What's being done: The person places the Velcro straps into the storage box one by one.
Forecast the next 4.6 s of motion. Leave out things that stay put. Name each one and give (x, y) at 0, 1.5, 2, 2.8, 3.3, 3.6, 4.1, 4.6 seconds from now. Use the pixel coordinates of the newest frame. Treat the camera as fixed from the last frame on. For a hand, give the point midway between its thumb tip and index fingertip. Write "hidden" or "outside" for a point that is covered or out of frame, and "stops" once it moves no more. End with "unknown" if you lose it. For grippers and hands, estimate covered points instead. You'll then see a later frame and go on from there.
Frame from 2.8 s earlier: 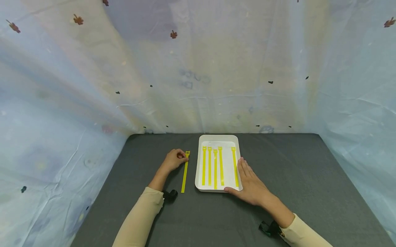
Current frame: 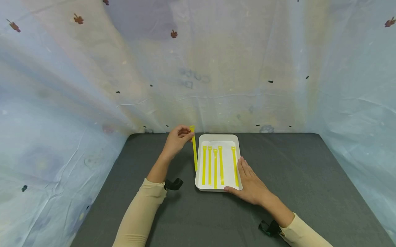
yellow Velcro strap: (195, 149) (224, 158) (228, 162) (228, 164) stops
left hand: (191, 133) (223, 142) (226, 146) (225, 150) (225, 151) (224, 152) (223, 150) (223, 147)

